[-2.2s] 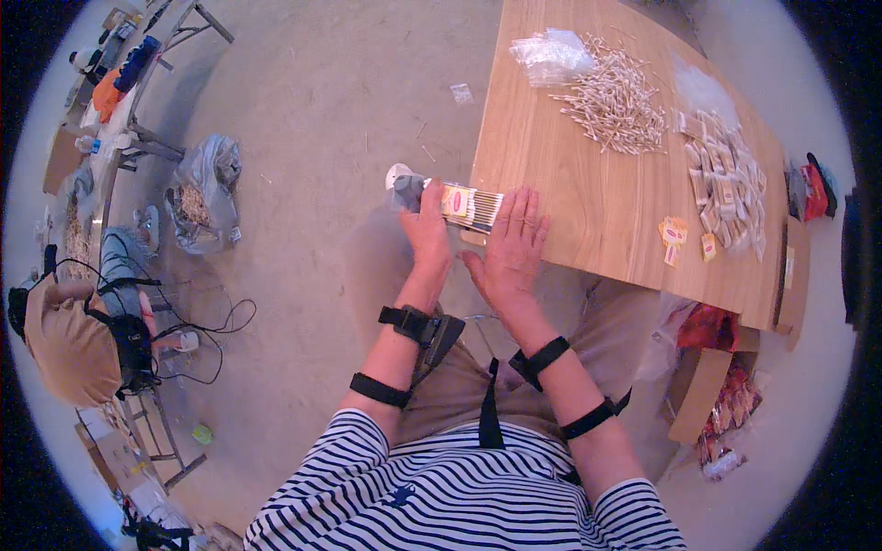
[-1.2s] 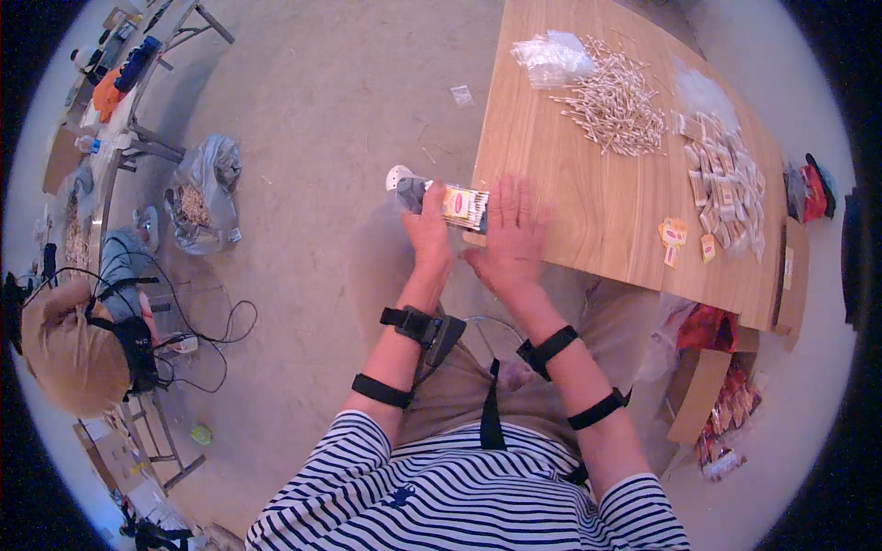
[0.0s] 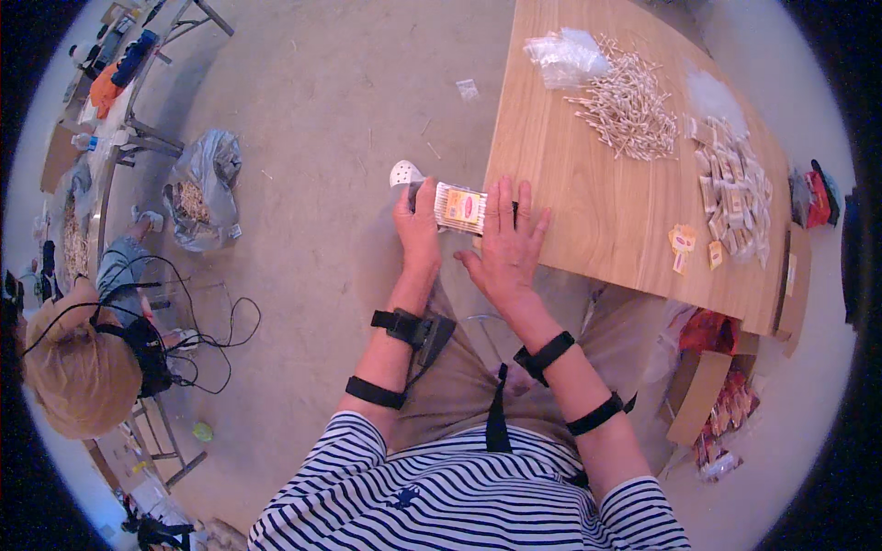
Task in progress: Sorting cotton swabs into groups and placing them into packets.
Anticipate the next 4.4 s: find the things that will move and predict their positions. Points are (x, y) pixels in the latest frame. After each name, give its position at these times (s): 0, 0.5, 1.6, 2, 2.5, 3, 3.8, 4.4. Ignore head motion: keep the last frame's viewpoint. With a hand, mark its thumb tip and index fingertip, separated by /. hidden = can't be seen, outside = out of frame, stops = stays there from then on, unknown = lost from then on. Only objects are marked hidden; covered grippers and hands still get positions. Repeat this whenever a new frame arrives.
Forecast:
left hand: (426, 180)/(434, 183) (423, 179)/(432, 185) (428, 176)/(431, 181) (424, 178)/(431, 184) (411, 177)/(424, 184) (422, 181)/(427, 183) (415, 178)/(419, 181) (502, 247)/(485, 218)
right hand: (462, 257)/(495, 185) (468, 257)/(505, 187) (466, 250)/(492, 188) (470, 244)/(493, 192) (470, 246)/(496, 188) (467, 249)/(494, 189) (473, 243)/(493, 186) (550, 153)/(576, 122)

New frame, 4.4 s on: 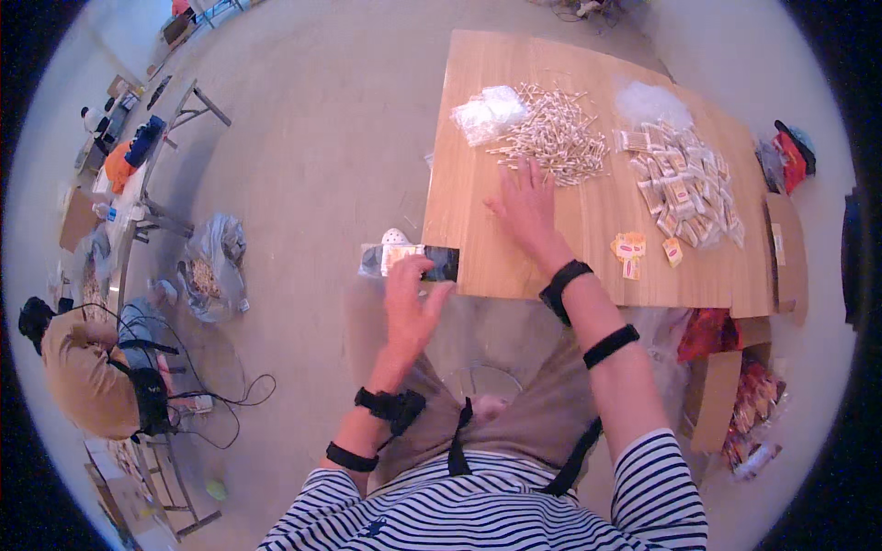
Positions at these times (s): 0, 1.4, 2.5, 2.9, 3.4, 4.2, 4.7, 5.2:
left hand: (445, 287)/(426, 265) (527, 287)/(509, 241) (527, 287)/(510, 241) unknown
right hand: (488, 203)/(508, 170) (530, 222)/(530, 199) (531, 241)/(532, 230) (530, 233)/(534, 221) (529, 220)/(532, 217) (516, 258)/(517, 243) (553, 240)/(552, 235) (564, 246)/(564, 237)

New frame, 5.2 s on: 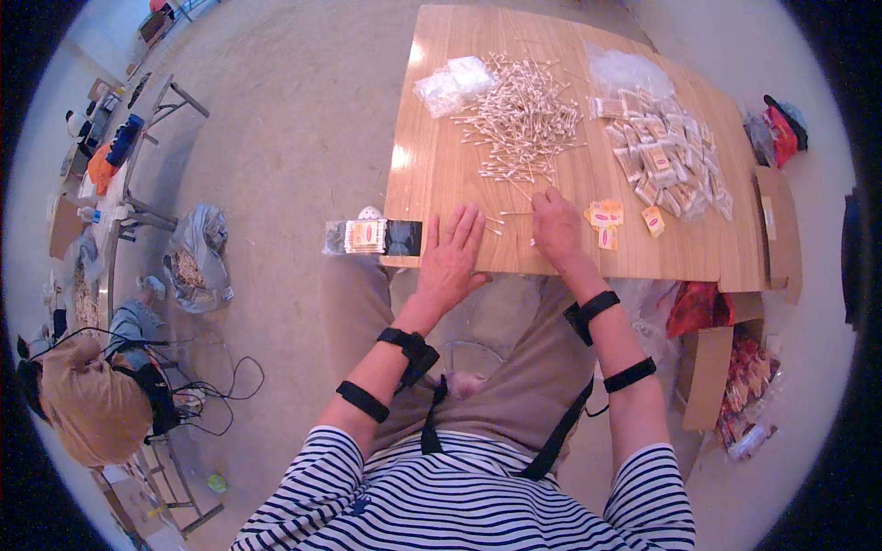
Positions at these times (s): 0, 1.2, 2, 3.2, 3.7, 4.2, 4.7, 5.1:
right hand: (538, 217)/(537, 208) (507, 218)/(505, 212) (554, 228)/(553, 226) (528, 220)/(528, 217) (566, 214)/(570, 211) (504, 209)/(501, 206) (506, 214)/(501, 210) (532, 222)/(531, 219)

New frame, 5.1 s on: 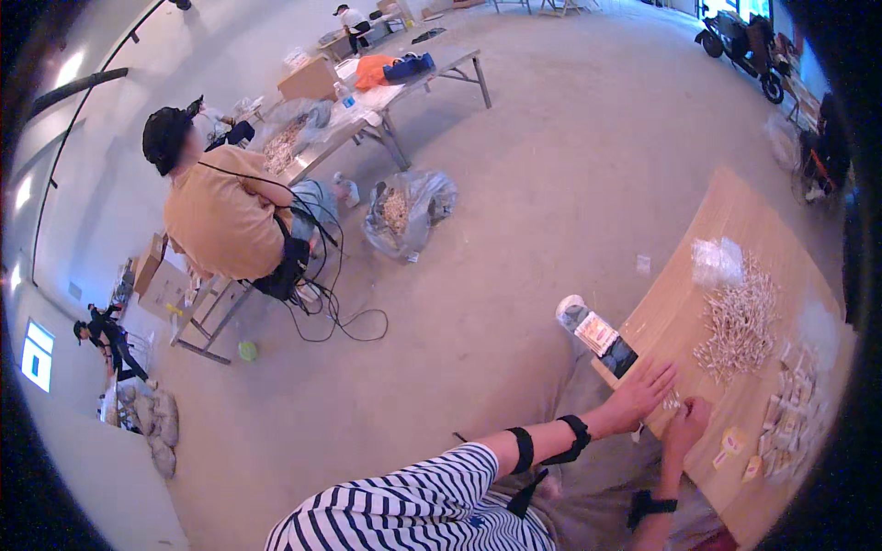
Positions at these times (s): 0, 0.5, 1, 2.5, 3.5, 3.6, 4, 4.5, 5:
small bunch of cotton swabs: (671, 402) (675, 401) hidden (657, 379) stops
right hand: (686, 409)/(688, 406) (686, 402)/(688, 399) (654, 416)/(679, 387) (638, 411)/(668, 376) (634, 410)/(668, 376) unknown

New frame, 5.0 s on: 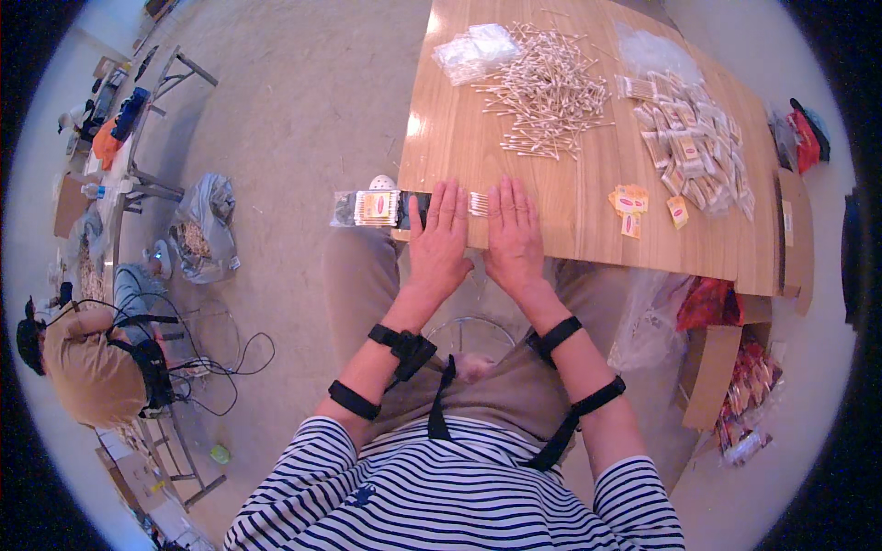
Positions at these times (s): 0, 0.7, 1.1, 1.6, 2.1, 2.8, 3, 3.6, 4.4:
small bunch of cotton swabs: (480, 204) (478, 205) (477, 207) (488, 208) (498, 209) (482, 206) stops
left hand: (467, 261)/(462, 193) (468, 261)/(467, 188) (466, 261)/(466, 191) (476, 255)/(480, 190) unknown
right hand: (496, 235)/(497, 189) (492, 239)/(492, 190) (491, 232)/(491, 190) (489, 234)/(491, 186) (503, 249)/(522, 190) (494, 243)/(498, 188) stops

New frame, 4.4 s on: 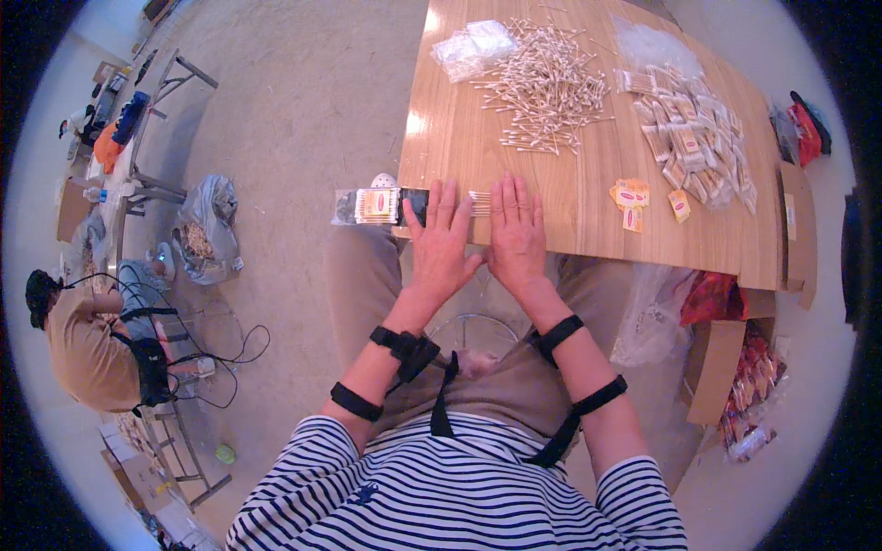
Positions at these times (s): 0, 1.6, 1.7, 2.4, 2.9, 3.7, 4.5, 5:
small bunch of cotton swabs: (481, 204) (503, 208) stops
cotton swab: hidden (532, 161) (530, 165) (512, 172) (512, 172) (512, 173) (509, 199) (509, 199)
cotton swab: hidden hidden hidden (519, 141) (519, 152) (511, 165) (503, 173) (503, 173)
left hand: (479, 258)/(468, 198) (487, 268)/(497, 200) stops
right hand: (495, 240)/(498, 185) (544, 162)/(544, 158) (540, 164)/(542, 161) (536, 153)/(535, 149) (536, 156)/(536, 152) (532, 179)/(530, 174) (527, 167)/(529, 164) (522, 155)/(524, 151)

